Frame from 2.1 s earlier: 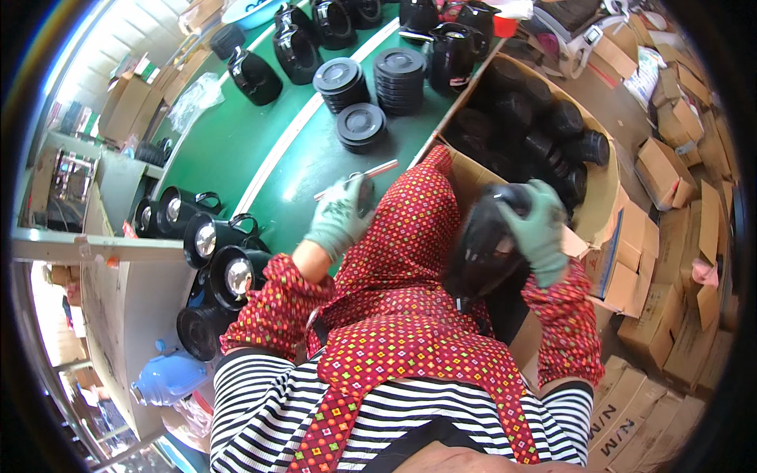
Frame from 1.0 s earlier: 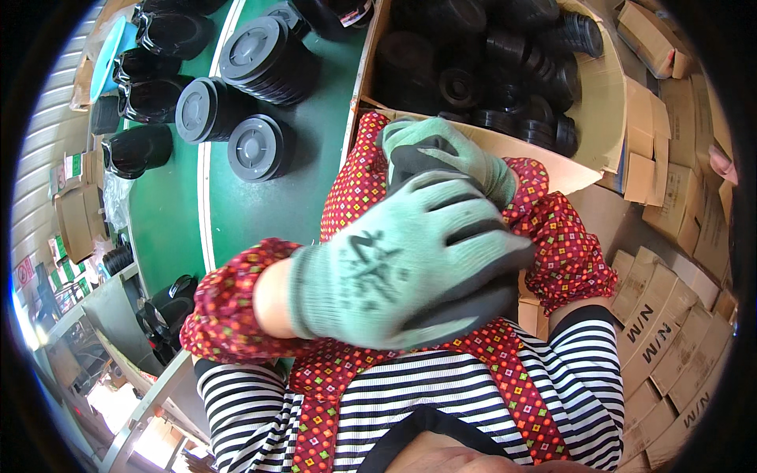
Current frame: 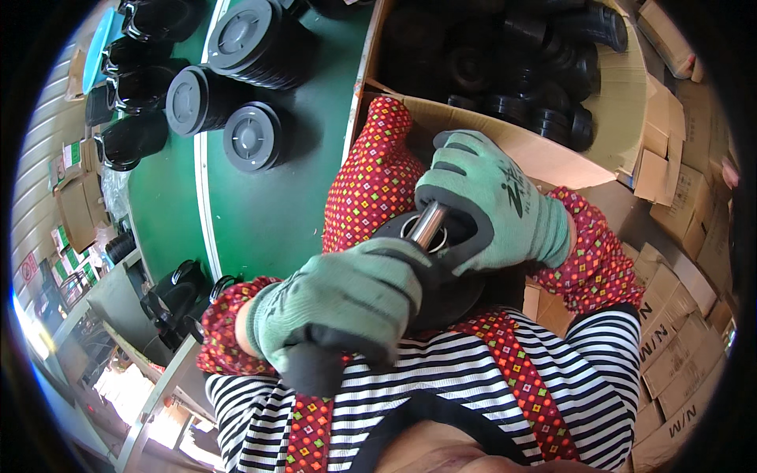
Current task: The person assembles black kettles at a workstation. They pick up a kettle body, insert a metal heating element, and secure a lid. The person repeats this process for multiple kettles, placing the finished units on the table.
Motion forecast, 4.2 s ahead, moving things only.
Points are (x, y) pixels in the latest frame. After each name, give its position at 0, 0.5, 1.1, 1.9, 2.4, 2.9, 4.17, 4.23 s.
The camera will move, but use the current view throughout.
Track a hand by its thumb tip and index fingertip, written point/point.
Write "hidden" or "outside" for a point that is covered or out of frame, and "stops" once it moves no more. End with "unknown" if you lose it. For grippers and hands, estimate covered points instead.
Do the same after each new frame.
metal T-handle wrench: (426, 227) (411, 219) (422, 171) (330, 186) (293, 194) stops
glossy black kettle: (432, 284) (432, 284) (432, 284) (293, 224) (160, 133) (153, 127) stops
glossy black kettle: (168, 303) (168, 303) (168, 303) (168, 303) (168, 303) (168, 303) (208, 295) (220, 308)
left hand: (349, 399)/(397, 349) (367, 270)/(381, 172) (377, 169)/(374, 140) (306, 321)/(268, 272) (162, 141)/(170, 140) (144, 251)/(136, 233) (245, 317)/(234, 294) (273, 321)/(264, 299)
right hand: (432, 259)/(426, 199) (425, 257)/(421, 180) (463, 241)/(454, 175) (395, 105)/(328, 107) (325, 198)/(315, 175) (324, 219)/(306, 197) (227, 275)/(222, 225) (240, 271)/(245, 230)

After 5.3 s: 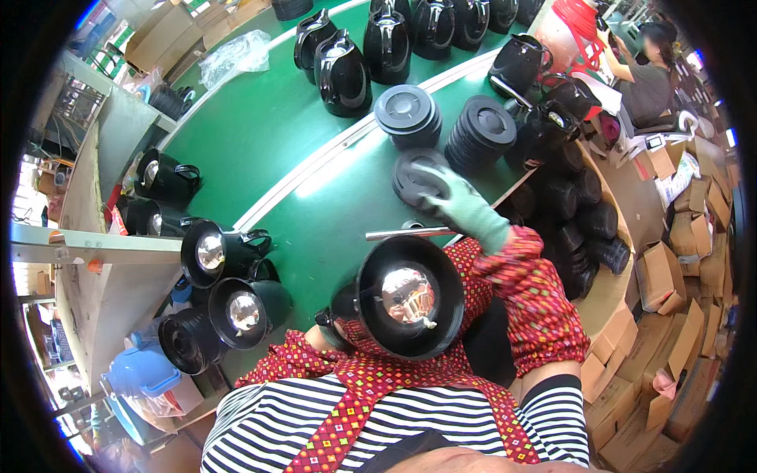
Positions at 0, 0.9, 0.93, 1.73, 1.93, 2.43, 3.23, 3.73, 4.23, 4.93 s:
glossy black kettle: (393, 302) (463, 330) (468, 332) (530, 347) (508, 343) (516, 365) (527, 382) (516, 358) (509, 369) (496, 351)
round black plastic lid: (420, 175) (518, 323) (522, 326) (559, 338) (555, 342) (540, 357) (548, 374) (539, 360) (554, 390) hidden
left hand: (402, 318)/(429, 300) (433, 338)/(452, 309) (435, 341)/(454, 311) (454, 307)/(455, 257) (443, 303)/(454, 273) (460, 322)/(477, 288) (475, 342)/(493, 308) (465, 321)/(487, 283) (463, 333)/(489, 295) (474, 309)/(519, 263)
right hand: (408, 208)/(405, 175) (498, 359)/(525, 276) (502, 365)/(529, 282) (583, 331)/(575, 281) (550, 355)/(575, 307) (559, 336)/(536, 308) (548, 364)/(547, 323) (564, 343)/(545, 307) (507, 423)/(568, 381) (467, 355)/(497, 321)

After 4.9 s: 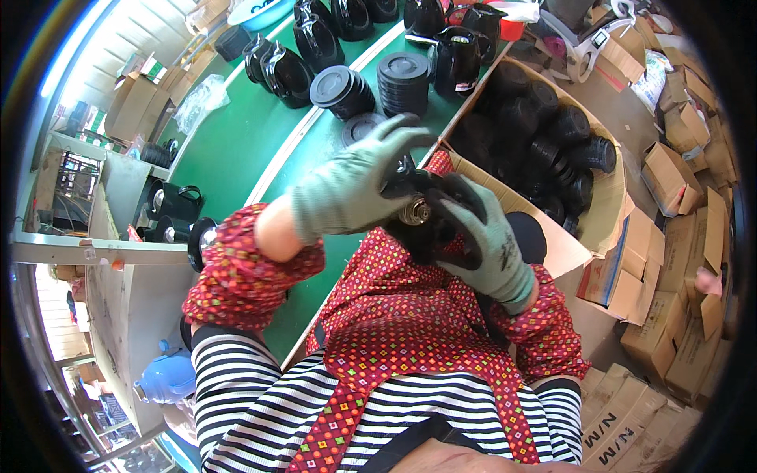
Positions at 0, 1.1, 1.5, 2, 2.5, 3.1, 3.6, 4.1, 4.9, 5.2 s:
metal T-handle wrench: (373, 179) (373, 179) (374, 178) (479, 167) (504, 191) (490, 200) (479, 207) (485, 200) (361, 176) (354, 179)
glossy black kettle: (423, 216) (498, 250) (457, 268) (485, 227) (485, 227) (485, 227) (485, 227) (485, 227) (472, 197) (356, 149)
round black plastic lid: hidden hidden (464, 228) (492, 196) hidden hidden (477, 224) (476, 219) (514, 147) hidden
left hand: (406, 198)/(425, 141) (434, 274)/(431, 219) (360, 199)/(362, 160) (453, 172)/(463, 149) (488, 203)/(520, 202) (542, 250)/(551, 186) (441, 207)/(463, 178) (471, 202)/(474, 188) (364, 220)/(365, 164) (314, 207)/(320, 178)
right hand: (436, 260)/(429, 199) (550, 217)/(537, 200) (454, 238)/(468, 220) (481, 171)/(475, 142) (482, 195)/(477, 183) (471, 195)/(460, 177) (496, 219)/(491, 178) (496, 214)/(502, 177) (521, 177)/(522, 161) (422, 146)/(407, 142)

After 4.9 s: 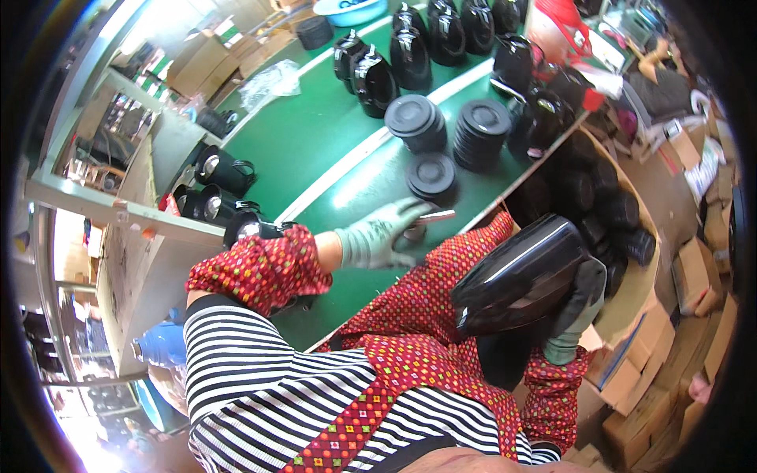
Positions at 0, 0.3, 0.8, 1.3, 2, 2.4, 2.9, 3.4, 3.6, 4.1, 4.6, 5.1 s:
metal T-handle wrench: (421, 222) (413, 223) (399, 224) stops
glossy black kettle: (520, 278) (425, 198) (335, 111) (343, 102) stops
glossy black kettle: (251, 233) (251, 233) (251, 233) (251, 233) (313, 197) (475, 235) (479, 276) (437, 253) (436, 240) (458, 266) (495, 285) (497, 311)
round black plastic lid: (485, 117) (485, 117) (485, 117) (485, 117) (485, 117) (485, 117) (485, 117) (488, 118) (485, 116) (522, 260) (554, 303) (555, 329)
left hand: (410, 264)/(426, 208) (369, 247)/(382, 217) (323, 109)/(324, 116) (243, 206)/(246, 177) (305, 164)/(307, 152) (444, 174)/(456, 155) (460, 286)/(477, 246) (446, 278)/(460, 247) (443, 271)/(458, 243) (443, 292)/(457, 267) (441, 254)/(440, 223) (446, 268)/(457, 243)
right hand: (571, 272)/(576, 254) (488, 212)/(473, 199) (445, 251)/(449, 228) (446, 253)/(449, 230) (378, 236)/(407, 174) (508, 252)/(506, 218) (542, 272)/(519, 244) (467, 132)/(475, 98) (472, 130)/(481, 98) (501, 297)/(523, 219) (572, 267)/(539, 253) (568, 283)/(528, 262)

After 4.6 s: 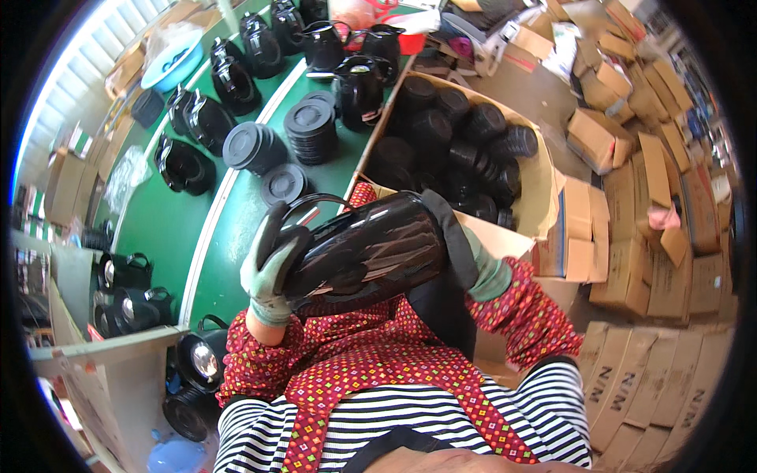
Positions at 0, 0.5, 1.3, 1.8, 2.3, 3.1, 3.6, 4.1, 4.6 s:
glossy black kettle: (369, 251) (377, 270) (393, 269) (386, 275) (365, 286) (363, 273) (364, 283) (347, 273) (374, 265)
round black plastic lid: (440, 234) (457, 256) (467, 260) (445, 267) (443, 283) (440, 268) (455, 283) hidden hidden
left hand: (312, 251)/(294, 225) (316, 261)/(308, 233) (341, 269)/(334, 234) (345, 266)/(348, 229) (372, 291)/(379, 254) (320, 260)/(326, 228) (351, 293)/(356, 248) (326, 251)/(324, 209) (364, 313)/(372, 260)
right hand: (436, 195)/(400, 200) (439, 210)/(394, 214) (468, 224)/(425, 215) (448, 225)/(414, 218) (429, 351)/(407, 268) (440, 236)/(400, 225) (435, 328)/(432, 251) (368, 308)/(356, 252) (389, 298)/(376, 265)

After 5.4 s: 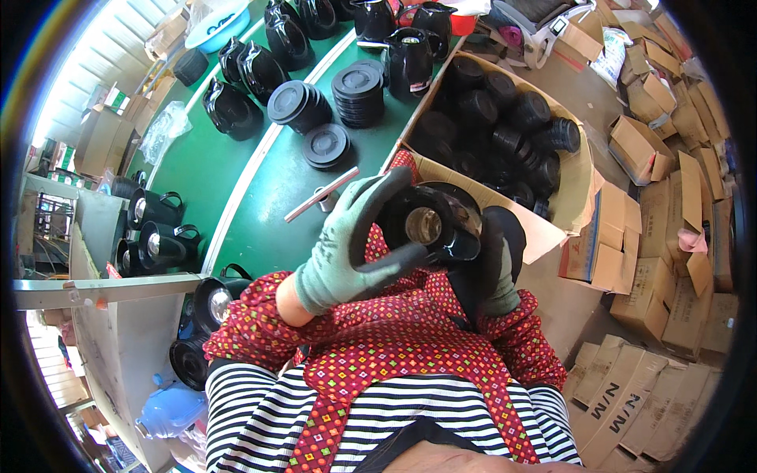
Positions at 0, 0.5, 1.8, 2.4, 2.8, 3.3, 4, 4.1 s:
metal T-handle wrench: (324, 196) (324, 196) hidden hidden hidden (444, 201) (320, 197) (320, 197)
glossy black kettle: (432, 227) (463, 241) hidden hidden hidden (439, 235) (427, 244) (425, 232)
round black plastic lid: hidden (516, 210) hidden hidden hidden (432, 229) (438, 207) (443, 190)
left hand: (414, 256)/(404, 173) (389, 269)/(401, 224) (475, 180)/(494, 173) (519, 229)/(513, 180) (441, 226)/(460, 151) (429, 201)/(430, 188) (307, 210)/(301, 205) (307, 217)/(301, 206)
right hand: (452, 244)/(455, 209) (509, 202)/(508, 192) (442, 196)/(435, 177) (448, 200)/(439, 183) (441, 198)/(436, 180) (462, 223)/(459, 178) (445, 228)/(458, 200) (457, 211)/(466, 187)

